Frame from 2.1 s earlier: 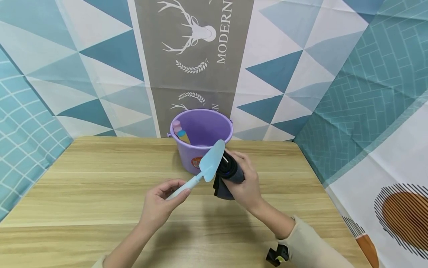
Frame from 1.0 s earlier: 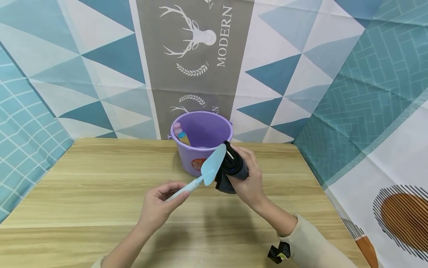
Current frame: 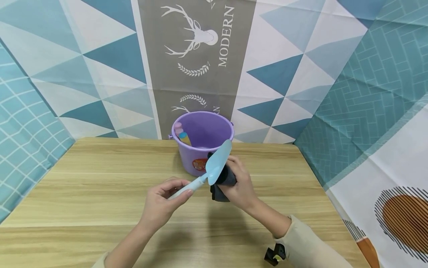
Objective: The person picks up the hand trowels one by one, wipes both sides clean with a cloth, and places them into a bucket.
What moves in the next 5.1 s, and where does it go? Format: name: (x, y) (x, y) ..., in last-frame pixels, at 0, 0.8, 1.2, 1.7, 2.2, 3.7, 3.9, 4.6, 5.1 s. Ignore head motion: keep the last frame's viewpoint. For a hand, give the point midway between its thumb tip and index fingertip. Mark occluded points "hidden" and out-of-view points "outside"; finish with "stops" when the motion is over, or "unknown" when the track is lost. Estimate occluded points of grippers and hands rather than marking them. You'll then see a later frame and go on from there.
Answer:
light blue hand trowel: (207, 174) (201, 175) (202, 174) (203, 173) (203, 171) (194, 157) (195, 156) (191, 147) (188, 145)
dark grey folded cloth: (223, 180) (232, 166) (226, 172) (223, 176) (220, 181) (230, 176) (231, 175) (241, 179) (242, 181)
left hand: (186, 190) (181, 189) (182, 189) (181, 188) (182, 186) (173, 174) (172, 171) (166, 160) (166, 152)
right hand: (212, 170) (225, 156) (218, 160) (212, 166) (208, 168) (220, 171) (222, 174) (224, 180) (226, 181)

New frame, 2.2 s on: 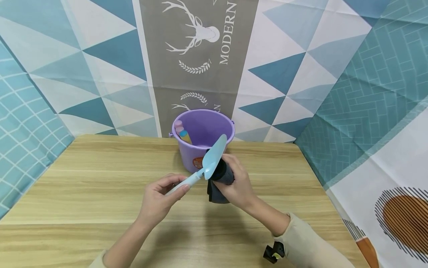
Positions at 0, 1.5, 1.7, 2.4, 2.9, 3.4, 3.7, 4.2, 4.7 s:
light blue hand trowel: (204, 170) (195, 156) (196, 155) (192, 146) (189, 144) (188, 140) (188, 139) stops
dark grey folded cloth: (221, 180) (231, 175) (232, 175) (241, 178) (243, 180) (244, 181) stops
left hand: (183, 185) (173, 173) (173, 170) (167, 158) (166, 151) (168, 143) (169, 139) (175, 136) (178, 135)
right hand: (209, 168) (221, 170) (223, 173) (225, 179) (226, 180) (228, 181) stops

